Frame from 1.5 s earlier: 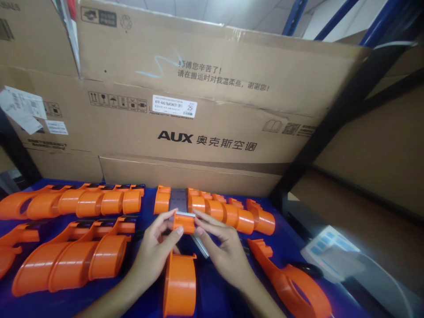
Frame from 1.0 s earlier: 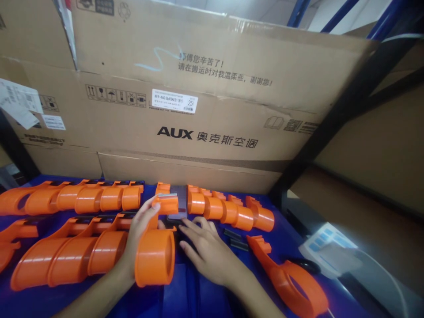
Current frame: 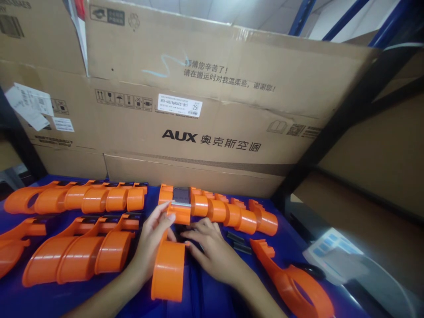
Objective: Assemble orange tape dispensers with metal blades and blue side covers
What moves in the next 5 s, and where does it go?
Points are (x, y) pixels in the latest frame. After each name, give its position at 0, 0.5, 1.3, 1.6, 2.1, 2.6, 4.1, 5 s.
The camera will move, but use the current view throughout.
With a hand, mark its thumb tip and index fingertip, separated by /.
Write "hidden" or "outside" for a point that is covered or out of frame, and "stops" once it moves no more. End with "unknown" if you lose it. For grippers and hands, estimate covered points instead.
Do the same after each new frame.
orange tape dispenser: (170, 258) (174, 262) (187, 272) (172, 265) (171, 267) (171, 267) (176, 270) (181, 273)
metal blade: (181, 204) (184, 207) (190, 215) (179, 208) (179, 209) (179, 209) (180, 212) (183, 216)
black roller: (188, 231) (188, 238) (192, 222) (178, 215) (178, 216) (178, 216) (180, 219) (183, 223)
blue side cover: hidden hidden hidden hidden hidden hidden (198, 225) (198, 235)
left hand: (173, 213)/(171, 204) (178, 214)/(174, 204) (190, 233)/(186, 213) (177, 226)/(177, 210) (177, 226)/(175, 209) (177, 225)/(176, 209) (185, 223)/(181, 216) (188, 227)/(183, 217)
right hand: (188, 242)/(179, 236) (193, 236)/(186, 235) (198, 227)/(195, 218) (201, 232)/(199, 231) (194, 256)/(192, 250) (194, 248)/(188, 246) (200, 227)/(201, 227) (197, 234)/(201, 243)

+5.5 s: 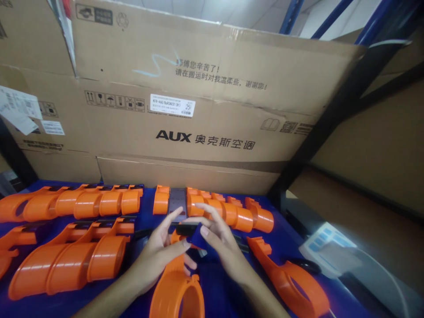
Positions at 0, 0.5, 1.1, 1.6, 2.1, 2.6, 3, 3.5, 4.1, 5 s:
orange tape dispenser: (176, 283) (174, 281) (168, 272) (181, 281) (191, 288) (188, 280) (192, 276) (198, 258) (192, 245) (172, 232)
blue side cover: (197, 238) (188, 233) (173, 220) (184, 231) (194, 248) (183, 233) (182, 232) (179, 228) (179, 237) hidden
long blue cover piece: hidden hidden hidden hidden hidden hidden (207, 237) (200, 224) (203, 231) (193, 237)
left hand: (190, 237)/(180, 208) (190, 237)/(191, 216) (174, 216)/(186, 217) (184, 229)/(193, 222) (190, 246)/(197, 235) (183, 232)/(192, 223) (180, 230)/(189, 222) (183, 230)/(180, 213) (184, 241)/(178, 209) (183, 238)/(175, 218)
right hand: (203, 225)/(197, 209) (193, 230)/(198, 224) (206, 246)/(206, 251) (211, 261)/(209, 265) (208, 234)/(208, 241) (213, 212)/(199, 209) (209, 210)/(201, 206) (199, 231)/(196, 211) (196, 237)/(194, 210) (189, 246)/(188, 219)

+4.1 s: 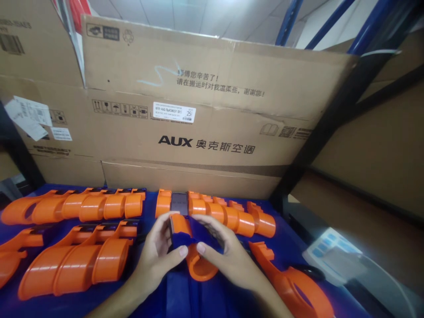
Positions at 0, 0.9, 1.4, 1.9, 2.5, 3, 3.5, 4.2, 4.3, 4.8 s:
orange tape dispenser: (193, 249) (175, 236) (177, 233) (193, 241) (188, 242) (142, 203) (149, 195) (146, 202) stops
black roller: hidden hidden hidden (205, 199) (198, 195) (147, 184) hidden hidden hidden hidden
long blue cover piece: (204, 235) (195, 241) (198, 240) (210, 219) (206, 220) (153, 198) (157, 187) hidden hidden hidden
left hand: (186, 245)/(180, 213) (185, 243)/(177, 222) (187, 251)/(178, 212) (196, 285)/(187, 231) (182, 256)/(192, 232) (140, 214)/(153, 189) (150, 205)/(155, 177) (150, 215)/(158, 190) (151, 218)/(158, 194) (157, 211)/(160, 183)
right hand: (198, 241)/(195, 215) (191, 250)/(190, 223) (194, 251)/(197, 215) (217, 222)/(193, 210) (214, 228)/(192, 211) (178, 238)/(172, 216) (165, 214)/(161, 190) (165, 216)/(163, 194) (164, 216)/(163, 194) (170, 209)/(169, 185)

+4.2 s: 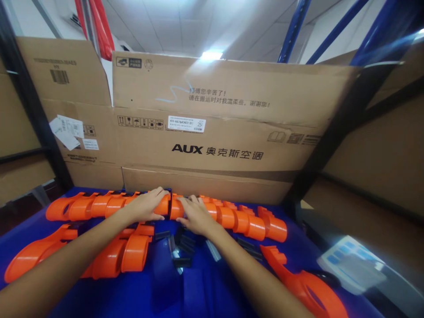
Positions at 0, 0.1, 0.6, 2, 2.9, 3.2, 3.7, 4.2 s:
orange tape dispenser: (176, 208) (176, 208) (182, 199) (180, 244) (183, 249) (188, 253) (190, 257) (192, 256)
metal blade: hidden hidden hidden (213, 239) (211, 215) (216, 211) (215, 217) (213, 214)
left hand: (165, 217)/(172, 194) (165, 220)/(171, 198) (172, 213)/(174, 188) (182, 213)/(185, 217) (184, 216)/(186, 216) (187, 220)/(189, 218) (187, 221)/(187, 215) (188, 221)/(186, 213)
right hand: (178, 218)/(176, 198) (178, 218)/(176, 198) (184, 211)/(183, 189) (220, 243)/(222, 247) (216, 218)/(213, 216) (218, 215)/(223, 199) (219, 212)/(217, 214) (218, 213)/(221, 216)

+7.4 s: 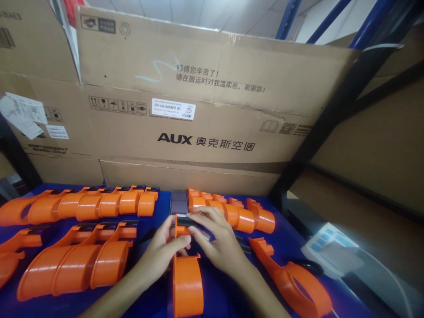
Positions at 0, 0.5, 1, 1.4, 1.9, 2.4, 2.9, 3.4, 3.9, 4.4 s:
orange tape dispenser: (186, 272) (165, 256) (168, 259) (169, 260) (171, 262) (176, 261) stops
metal blade: (185, 216) (167, 203) (170, 204) (170, 204) (172, 206) (175, 207) (174, 207) (178, 210) stops
black roller: (188, 222) (167, 208) (170, 210) (170, 211) (172, 212) (175, 214) (174, 213) (178, 216) stops
blue side cover: hidden hidden hidden hidden hidden hidden (203, 224) (202, 213) (195, 217) (191, 229)
left hand: (191, 232)/(187, 218) (170, 217)/(167, 218) (172, 218)/(169, 219) (173, 218)/(168, 216) (174, 220)/(171, 216) (180, 220)/(176, 218) (178, 218)/(177, 218) (182, 220)/(179, 220) stops
right hand: (194, 227)/(187, 215) (190, 241)/(186, 234) (187, 255)/(191, 245) (184, 248)/(188, 246) (186, 252)/(189, 248) (190, 245)/(196, 244) (198, 223)/(198, 215) (206, 211)/(210, 207) (197, 216)/(200, 213) (193, 225)/(196, 231)

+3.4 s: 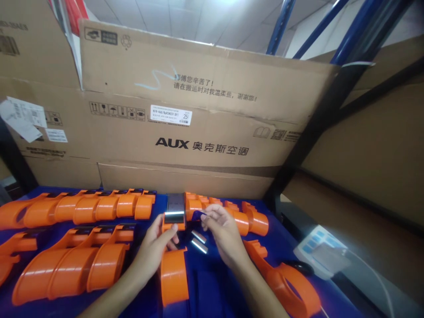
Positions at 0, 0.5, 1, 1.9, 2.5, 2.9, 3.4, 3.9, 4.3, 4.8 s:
orange tape dispenser: (174, 266) (175, 265) (174, 266) (175, 267) (176, 278) (173, 278) (167, 263) (167, 262) (173, 276) (176, 261)
black roller: (174, 219) (173, 219) (174, 218) (173, 219) (185, 225) hidden hidden hidden hidden hidden
blue side cover: (197, 216) (191, 219) (187, 231) (186, 235) (191, 234) (182, 230) (165, 217) (162, 217) (175, 225) (170, 220)
small blue cover piece: hidden hidden hidden hidden hidden hidden hidden hidden (207, 217) (186, 218)
left hand: (178, 223)/(176, 223) (177, 221)/(176, 222) (177, 223)/(174, 223) (176, 222)/(174, 216) (191, 243)/(188, 216) (187, 232)/(189, 223) (167, 215)/(176, 222) (165, 215)/(175, 216) (176, 224)/(183, 220) (172, 221)/(174, 212)
right hand: (201, 214)/(206, 210) (192, 219)/(196, 216) (188, 228)/(192, 234) (190, 229)/(193, 232) (195, 224)/(189, 214) (189, 221)/(189, 220) unknown

